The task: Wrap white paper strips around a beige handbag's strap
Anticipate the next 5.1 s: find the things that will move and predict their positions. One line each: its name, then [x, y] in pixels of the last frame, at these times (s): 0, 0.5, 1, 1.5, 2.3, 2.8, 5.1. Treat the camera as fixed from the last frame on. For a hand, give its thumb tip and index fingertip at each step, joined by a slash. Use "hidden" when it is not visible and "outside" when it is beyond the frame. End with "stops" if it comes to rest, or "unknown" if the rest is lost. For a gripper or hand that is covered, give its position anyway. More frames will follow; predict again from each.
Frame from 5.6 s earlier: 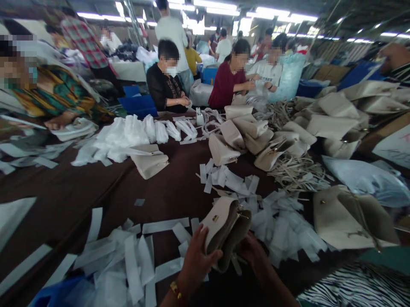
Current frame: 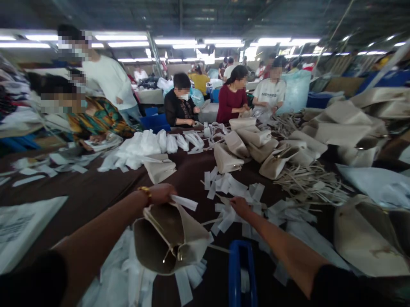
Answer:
beige handbag with strap: [170, 237] [178, 228] [177, 228] [177, 231] [179, 226] [177, 218] hidden
white paper strip: [184, 202] [175, 199] [160, 282] outside [172, 290] [165, 278] hidden
left hand: [172, 202]/[173, 204] [167, 202]/[176, 200] [176, 280]/[186, 273] [162, 291]/[173, 281] [178, 264]/[182, 263] [177, 260]/[178, 258] unknown
right hand: [231, 203]/[230, 204] [225, 197]/[224, 199] unknown

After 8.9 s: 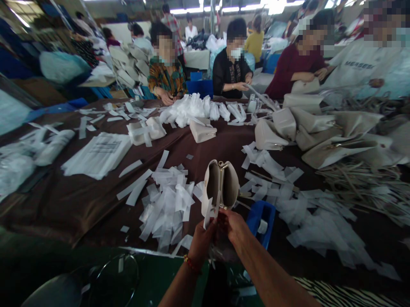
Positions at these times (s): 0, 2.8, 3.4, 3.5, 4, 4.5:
white paper strip: [209, 215] hidden [212, 253] [212, 252] [216, 252] [216, 254]

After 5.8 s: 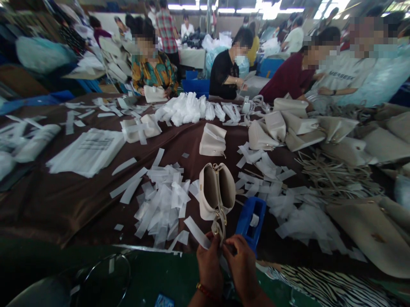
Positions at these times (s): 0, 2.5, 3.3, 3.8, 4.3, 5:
beige handbag with strap: [217, 190] [221, 198] [223, 201] stops
white paper strip: [202, 239] [210, 218] [198, 270] outside outside outside
left hand: [221, 232]/[220, 233] [220, 221]/[221, 232] unknown
right hand: [223, 244]/[224, 246] outside [209, 276]/[210, 276] [208, 289]/[208, 291] [206, 290]/[209, 293] [204, 286]/[204, 288]

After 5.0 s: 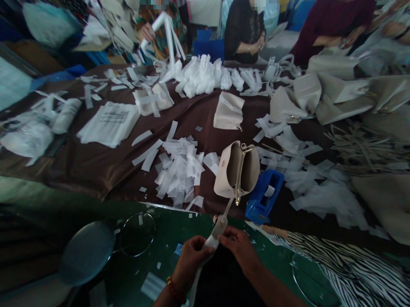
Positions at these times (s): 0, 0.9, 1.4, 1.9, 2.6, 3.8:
white paper strip: [202, 260] [203, 255] [208, 252] [216, 237] [235, 237] [218, 234]
left hand: [215, 248]/[209, 249] [216, 239]/[213, 244] [219, 227]/[221, 227] [225, 211]/[226, 218] [225, 204]/[235, 210] [223, 213]/[230, 223]
right hand: [218, 236]/[218, 238] [221, 218]/[219, 221] [218, 221]/[219, 222] [226, 204]/[225, 209] [231, 192]/[230, 199] [231, 195]/[232, 198]

